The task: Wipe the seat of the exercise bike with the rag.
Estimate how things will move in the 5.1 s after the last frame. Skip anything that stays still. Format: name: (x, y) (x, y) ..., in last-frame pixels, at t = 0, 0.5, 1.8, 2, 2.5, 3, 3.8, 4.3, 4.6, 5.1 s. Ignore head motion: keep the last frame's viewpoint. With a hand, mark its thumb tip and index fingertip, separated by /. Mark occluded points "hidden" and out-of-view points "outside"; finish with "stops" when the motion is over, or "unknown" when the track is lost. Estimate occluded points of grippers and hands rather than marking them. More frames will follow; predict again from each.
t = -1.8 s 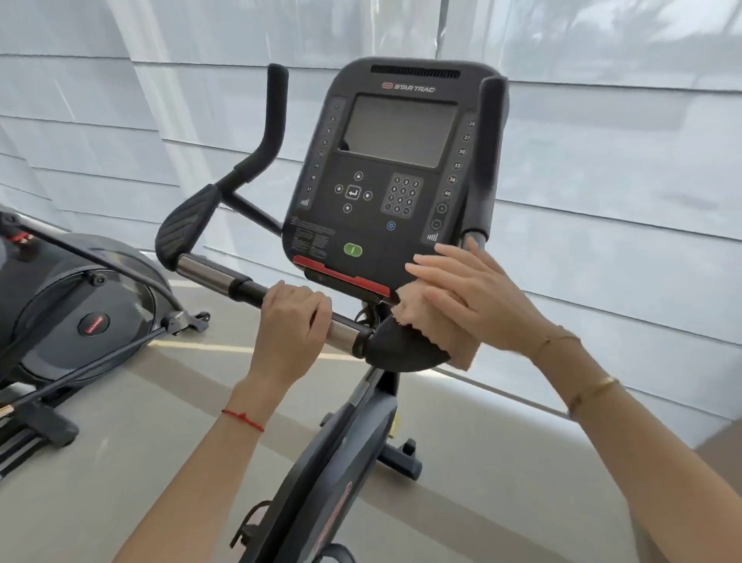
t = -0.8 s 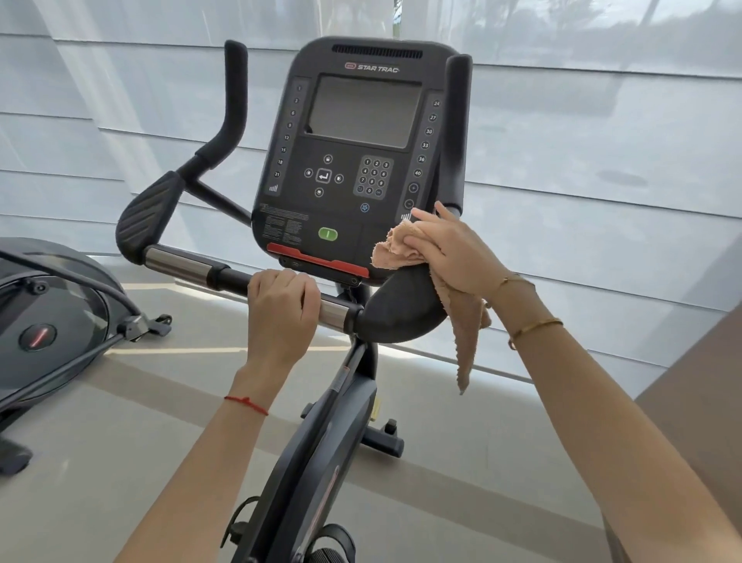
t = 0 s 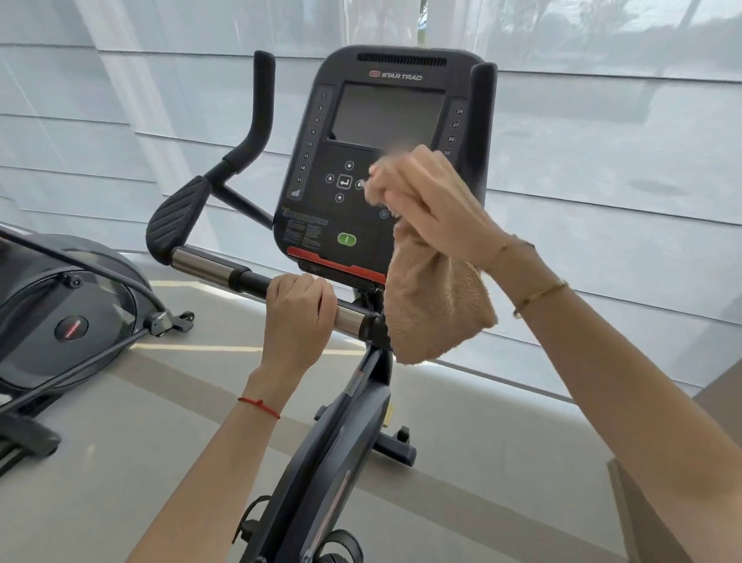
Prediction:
beige cloth rag: (431, 282) (442, 268) (338, 312) (314, 312) (284, 295) (279, 294) (294, 303) (396, 323) (442, 282) (432, 290)
left hand: (321, 286)/(321, 306) (322, 287)/(322, 306) (262, 273)/(276, 268) (247, 274)/(258, 283) (246, 270)/(259, 281) (245, 271)/(259, 280) (250, 276)/(259, 287) (336, 296)/(349, 293) (367, 311)/(371, 317) (375, 319)/(375, 313)
right hand: (387, 188)/(378, 191) (433, 240)/(432, 242) (326, 296)/(338, 290) (309, 324)/(328, 286) (284, 313)/(307, 281) (260, 308)/(293, 280) (305, 320)/(301, 277) (407, 314)/(379, 296) (445, 269)/(427, 253) (441, 266)/(430, 265)

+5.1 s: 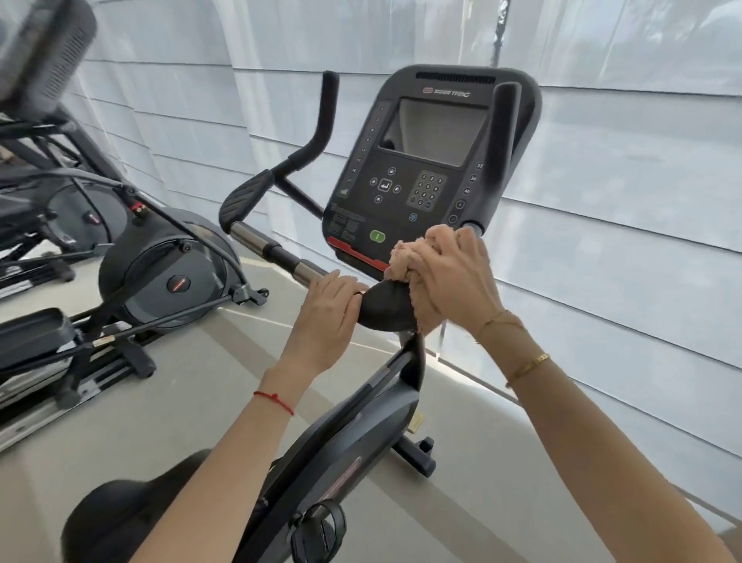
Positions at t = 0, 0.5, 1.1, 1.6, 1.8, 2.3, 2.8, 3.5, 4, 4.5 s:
beige cloth rag: (415, 282) (260, 427) outside outside outside (11, 395) (44, 353) (48, 418) (55, 480) (47, 497)
left hand: (354, 295)/(363, 294) (209, 425)/(220, 396) outside outside outside outside/(3, 341) (58, 304)/(78, 304) (121, 357)/(132, 365) (148, 413)/(158, 428) (155, 436)/(157, 456)
right hand: (425, 261)/(419, 260) (257, 406)/(248, 373) outside outside outside (15, 375)/(49, 364) (48, 338)/(83, 338) (45, 405)/(84, 429) (51, 473)/(84, 512) (32, 498)/(53, 552)

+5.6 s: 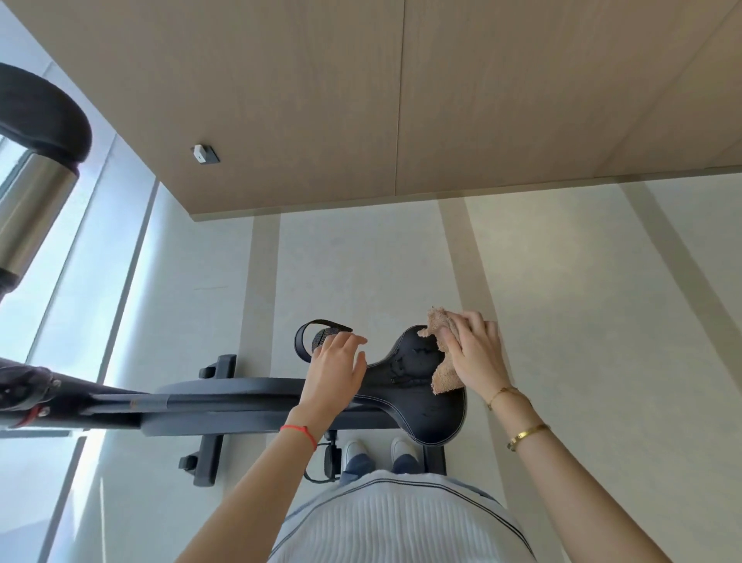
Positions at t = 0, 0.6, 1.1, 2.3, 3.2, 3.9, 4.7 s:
beige cloth rag: (444, 351) (418, 344) (400, 356) (416, 344) (390, 362) (434, 339) (438, 385)
left hand: (359, 353)/(364, 340) (358, 369)/(356, 364) (357, 375)/(344, 356) (354, 379)/(344, 357) (348, 381)/(338, 357) (349, 382)/(342, 362) (346, 387)/(342, 367)
right hand: (445, 331)/(448, 315) (403, 337)/(400, 328) (373, 356)/(375, 353) (420, 360)/(408, 344) (349, 351)/(361, 353) (432, 312)/(416, 318) (433, 400)/(442, 375)

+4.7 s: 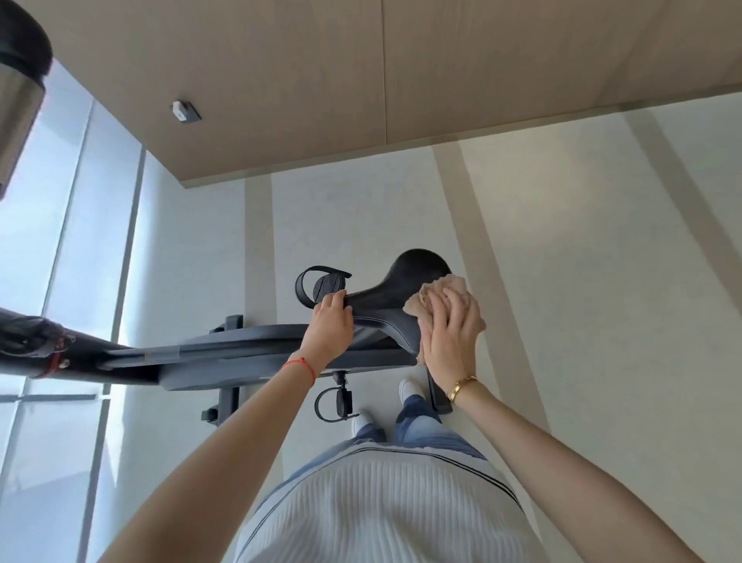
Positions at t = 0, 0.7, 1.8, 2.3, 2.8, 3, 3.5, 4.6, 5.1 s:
beige cloth rag: (434, 298) (409, 287) (387, 287) (417, 262) (431, 264) (444, 285) (442, 301) (383, 302) (431, 298)
right hand: (429, 312)/(437, 289) (401, 278)/(400, 270) (353, 275)/(362, 285) (407, 237)/(411, 244) (431, 238)/(436, 253) (446, 278)/(458, 287) (449, 288)/(460, 297) (371, 323)/(381, 300) (440, 283)/(454, 275)

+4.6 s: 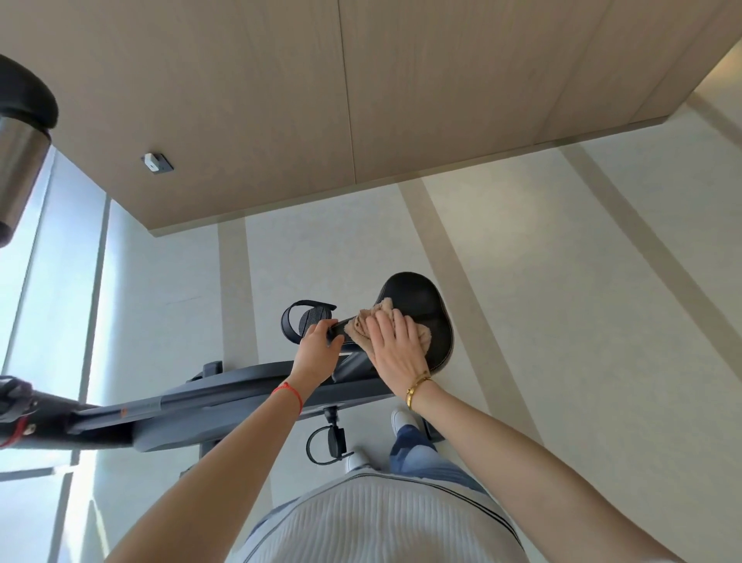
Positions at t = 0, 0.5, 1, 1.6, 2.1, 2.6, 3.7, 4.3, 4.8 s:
beige cloth rag: (377, 325) (422, 317) (418, 294) (362, 317) (370, 305) (419, 296) (381, 330) (401, 330) (381, 301)
right hand: (368, 347)/(374, 323) (430, 301)/(441, 293) (419, 282)/(435, 283) (334, 307)/(350, 316) (353, 292)/(366, 300) (413, 292)/(436, 289) (384, 354)/(383, 322) (401, 328)/(403, 309) (356, 289)/(369, 295)

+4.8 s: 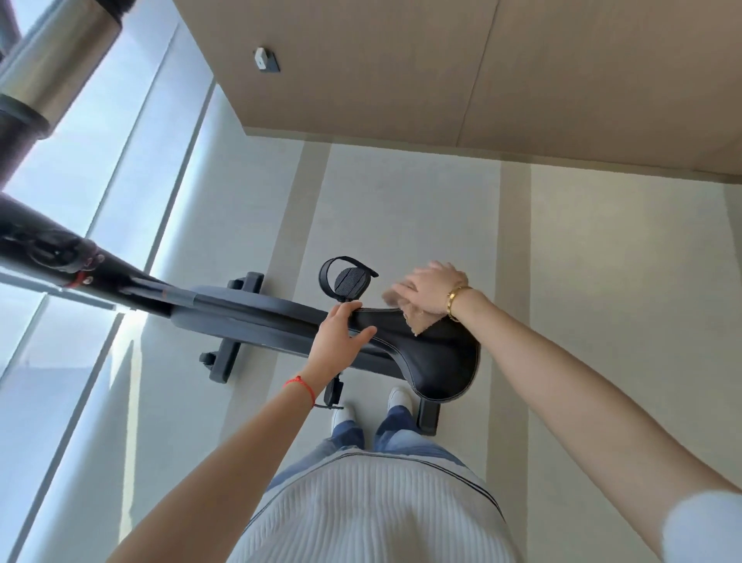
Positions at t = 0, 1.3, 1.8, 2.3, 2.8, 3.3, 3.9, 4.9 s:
beige cloth rag: (417, 305) (464, 314) (453, 365) (402, 334) (389, 334) (448, 318) (395, 315) (424, 307)
left hand: (373, 326)/(359, 301) (374, 329)/(361, 306) (372, 329)/(361, 307) (359, 324)/(360, 305) (352, 319)/(360, 306) (366, 322)/(361, 307) stops
right hand: (396, 283)/(408, 292) (478, 299)/(480, 312) (464, 366)/(473, 372) (389, 349)/(400, 325) (373, 347)/(386, 327) (463, 299)/(467, 297) (382, 291)/(394, 298) (414, 281)/(423, 288)

